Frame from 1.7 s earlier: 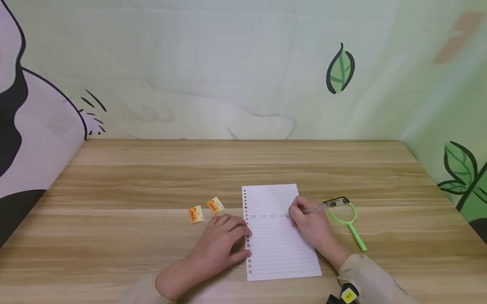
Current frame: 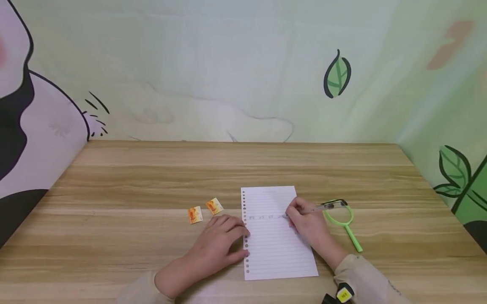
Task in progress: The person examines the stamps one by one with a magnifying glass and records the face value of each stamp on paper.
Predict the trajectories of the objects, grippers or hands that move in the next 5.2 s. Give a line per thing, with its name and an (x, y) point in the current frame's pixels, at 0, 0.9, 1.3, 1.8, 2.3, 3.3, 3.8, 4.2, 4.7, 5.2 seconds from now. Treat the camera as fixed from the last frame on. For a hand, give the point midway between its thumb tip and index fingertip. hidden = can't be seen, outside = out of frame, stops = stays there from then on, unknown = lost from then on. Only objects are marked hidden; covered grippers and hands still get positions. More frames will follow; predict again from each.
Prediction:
black and clear pen: (318, 208) (320, 218) (319, 217) (312, 222) (321, 228) (334, 247) (330, 250) stops
left hand: (246, 237) (245, 236) (243, 231) (237, 220) (231, 214) (204, 210) (199, 210) stops
right hand: (283, 207) (281, 202) (284, 204) (297, 198) (306, 194) (308, 210) (305, 213) stops

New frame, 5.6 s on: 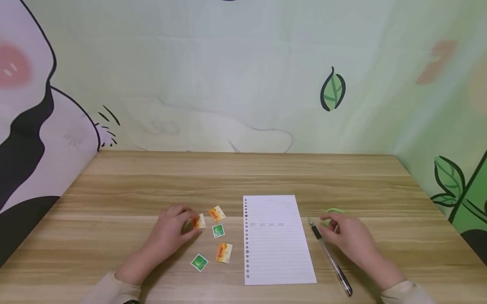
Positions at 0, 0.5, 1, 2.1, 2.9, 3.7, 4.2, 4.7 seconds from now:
green magnifying glass: (337, 215) (337, 215) (337, 215) (344, 231) (346, 230) (344, 222) (324, 207) (281, 202)
right hand: (311, 218) (320, 211) (330, 211) (335, 234) (340, 234) (341, 224) (323, 207) (290, 199)

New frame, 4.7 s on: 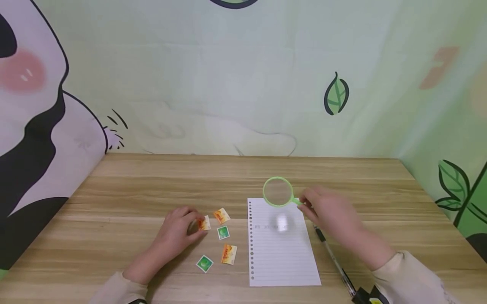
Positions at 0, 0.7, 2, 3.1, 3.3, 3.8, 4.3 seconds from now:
green magnifying glass: (291, 199) (245, 206) (220, 234) (220, 231) (221, 230) (230, 221) (241, 214)
right hand: (294, 201) (253, 205) (230, 228) (231, 226) (231, 226) (239, 219) (248, 213)

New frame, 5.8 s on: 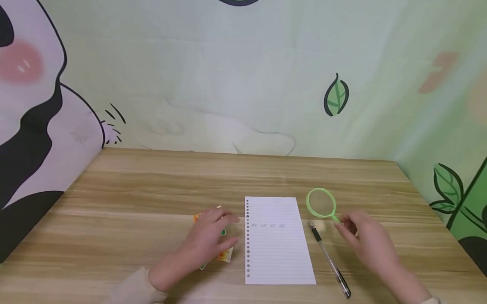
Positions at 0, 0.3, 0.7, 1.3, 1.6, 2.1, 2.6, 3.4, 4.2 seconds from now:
green magnifying glass: (332, 215) (342, 216) (341, 223) (343, 232) stops
left hand: (236, 224) (241, 228) (244, 232) (245, 235) stops
right hand: (327, 219) (335, 223) (339, 230) (343, 237) (343, 238) (340, 240) (340, 240) (338, 234) (317, 240)

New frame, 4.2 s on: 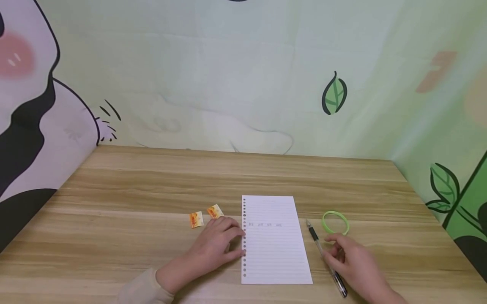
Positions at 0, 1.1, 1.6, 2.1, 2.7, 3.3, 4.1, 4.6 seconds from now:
black and clear pen: (326, 257) (326, 254) (329, 246) (338, 254) (325, 244) (337, 208) (321, 204) (325, 216)
right hand: (314, 239) (314, 241) (315, 235) (320, 237) (313, 234) (316, 209) (297, 206) (294, 208)

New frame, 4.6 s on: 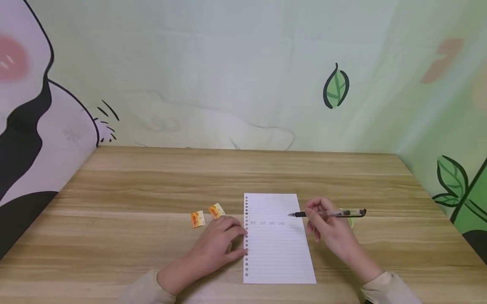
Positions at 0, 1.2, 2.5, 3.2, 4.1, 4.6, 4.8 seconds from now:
black and clear pen: (328, 214) (324, 220) (323, 222) (329, 219) (323, 222) stops
right hand: (296, 206) (287, 211) (288, 215) (289, 211) (288, 215) stops

